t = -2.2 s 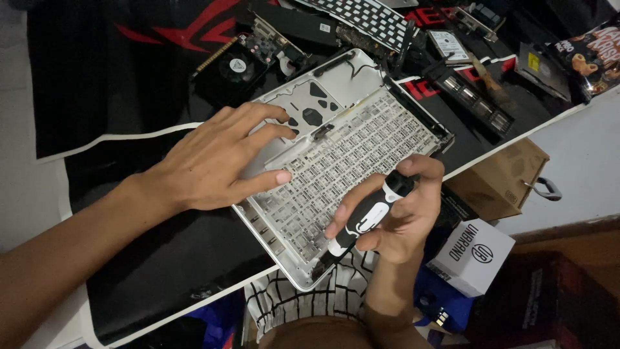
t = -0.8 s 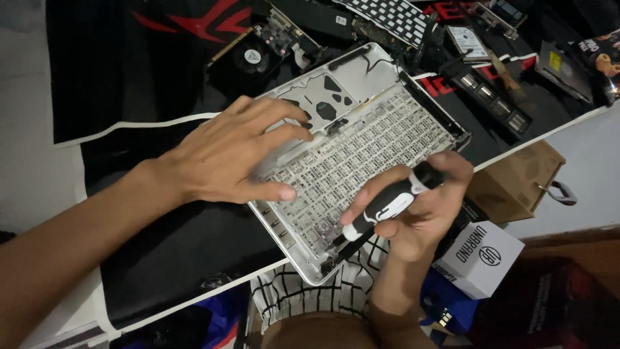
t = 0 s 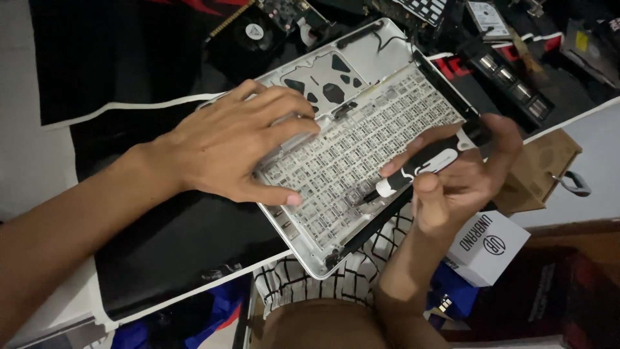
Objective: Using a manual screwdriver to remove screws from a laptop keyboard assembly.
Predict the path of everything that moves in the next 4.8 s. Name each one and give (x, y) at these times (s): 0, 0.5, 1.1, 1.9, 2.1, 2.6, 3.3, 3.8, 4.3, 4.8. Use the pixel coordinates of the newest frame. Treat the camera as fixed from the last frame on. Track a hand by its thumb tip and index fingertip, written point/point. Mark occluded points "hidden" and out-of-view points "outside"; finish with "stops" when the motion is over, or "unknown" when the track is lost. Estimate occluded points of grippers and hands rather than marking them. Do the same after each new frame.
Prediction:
black and white screwdriver: (426, 163) (422, 160) (412, 177) (408, 178) (406, 186) (390, 218) (396, 200) (396, 197) (393, 213) (398, 208)
right hand: (421, 172)/(482, 119) (416, 177)/(472, 118) (412, 190)/(466, 143) (405, 196)/(455, 146) (405, 211)/(459, 155) (375, 236)/(435, 200) (371, 218)/(432, 166) (359, 212)/(427, 166) (395, 226)/(428, 160) (372, 232)/(448, 192)

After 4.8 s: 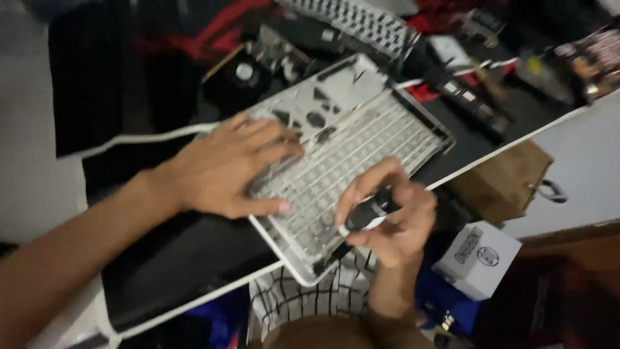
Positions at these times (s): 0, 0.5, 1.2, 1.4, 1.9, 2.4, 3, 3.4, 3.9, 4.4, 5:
left hand: (286, 209)/(300, 152) (288, 210)/(300, 152) (287, 208)/(299, 153) (302, 223)/(315, 162) (342, 241)/(344, 231) (340, 245)/(341, 229) (341, 244)/(337, 228) (338, 244)/(339, 230) (339, 244)/(337, 231) (339, 241)/(334, 233) (337, 244)/(329, 235)
right hand: (349, 237)/(400, 195) (354, 240)/(400, 188) (360, 233)/(393, 175) (367, 224)/(402, 164) (356, 234)/(399, 182) (343, 235)/(393, 172) (337, 234)/(368, 174) (343, 238)/(366, 174) (345, 235)/(357, 179) (353, 231)/(349, 184) (343, 238)/(348, 190)

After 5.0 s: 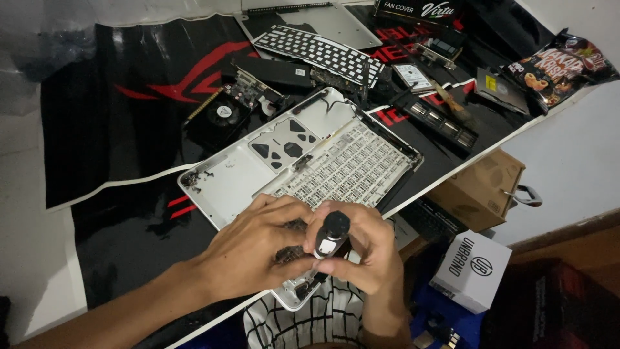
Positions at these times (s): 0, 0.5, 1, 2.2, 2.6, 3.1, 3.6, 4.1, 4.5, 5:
black and white screwdriver: (329, 238) (328, 238) (330, 234) (332, 236) (331, 237) (331, 234) (325, 232) (323, 222) stops
left hand: (316, 267)/(309, 259) (318, 264)/(312, 255) (318, 265)/(313, 259) (314, 265)/(313, 254) (318, 265)/(313, 257) (323, 265)/(314, 257) (320, 265)/(309, 258) (317, 268)/(316, 259) (302, 261)/(310, 257) (306, 263)/(310, 250)
right hand: (316, 261)/(316, 215) (324, 256)/(318, 211) (324, 253)/(316, 211) (313, 257)/(315, 221) (313, 256)/(316, 220) (312, 256)/(315, 217) (310, 259)/(307, 217) (322, 243)/(318, 208) (321, 246)/(316, 195) (317, 249)/(313, 201)

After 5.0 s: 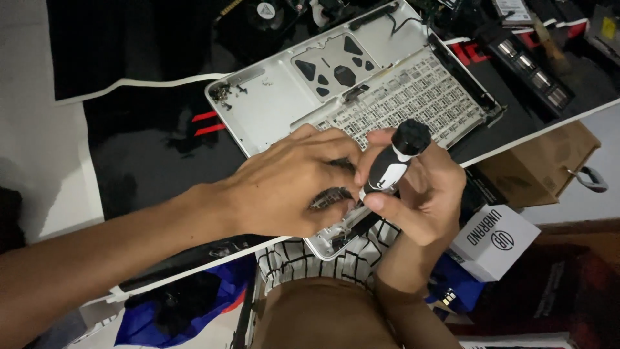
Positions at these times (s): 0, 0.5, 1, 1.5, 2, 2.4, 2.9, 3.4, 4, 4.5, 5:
black and white screwdriver: (388, 168) (400, 157) (436, 149) (458, 135) (445, 136) (442, 137) (440, 137) stops
left hand: (349, 210)/(354, 196) (346, 212)/(353, 206) (360, 209)/(359, 201) (287, 69)/(282, 61) (283, 83)/(277, 76) (281, 83)/(272, 76) stops
right hand: (369, 197)/(375, 139) (377, 185)/(393, 124) (399, 176)/(432, 117) (419, 159)/(466, 100) (411, 161)/(449, 101) (408, 162)/(443, 103) (404, 164)/(441, 105) (404, 163)/(440, 105) (402, 165)/(440, 108) (400, 164)/(438, 106) (401, 164)/(435, 107)

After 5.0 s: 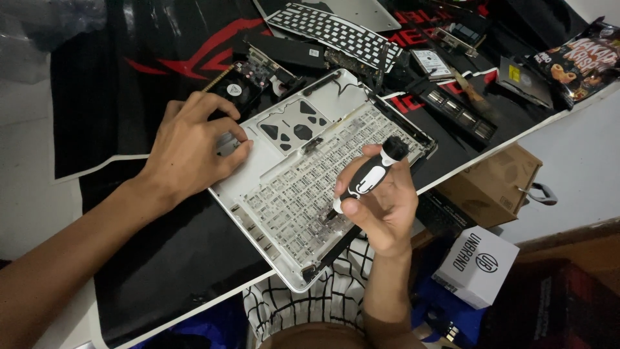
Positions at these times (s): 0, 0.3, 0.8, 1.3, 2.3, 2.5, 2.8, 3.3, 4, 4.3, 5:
left hand: (249, 146)/(242, 142) (249, 147)/(242, 143) (249, 146)/(242, 142) (249, 146)/(242, 143) (247, 144)/(245, 138) (247, 140)/(250, 131) (248, 134)/(255, 129) (250, 139)/(249, 139) (238, 134)/(256, 127) (244, 136)/(253, 131) (244, 131)/(256, 123)

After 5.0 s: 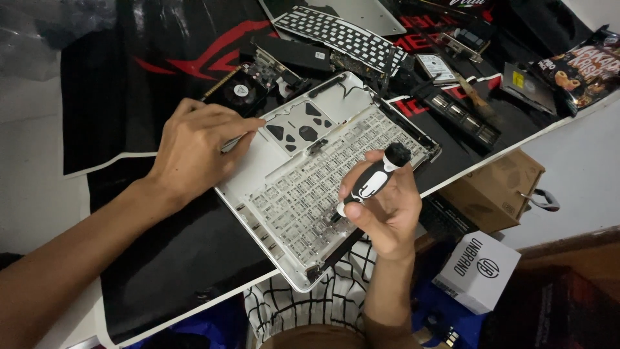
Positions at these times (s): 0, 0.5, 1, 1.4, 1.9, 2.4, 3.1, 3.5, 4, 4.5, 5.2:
left hand: (251, 131)/(262, 124) (249, 134)/(253, 131) (250, 133)/(255, 127) (248, 133)/(256, 125) (248, 136)/(254, 128) (251, 135)/(254, 126) (249, 130)/(249, 128) (250, 129)/(247, 129) (249, 126)/(247, 130) (249, 127)/(254, 123) (248, 133)/(252, 124)
right hand: (350, 204)/(382, 159) (348, 204)/(372, 154) (347, 205)/(377, 154) (347, 206)/(375, 153) (347, 206)/(372, 156) (347, 206)/(377, 157) (347, 205)/(368, 155) (347, 206)/(368, 152) (347, 204)/(367, 152) (347, 206)/(373, 147) (348, 200)/(402, 136)

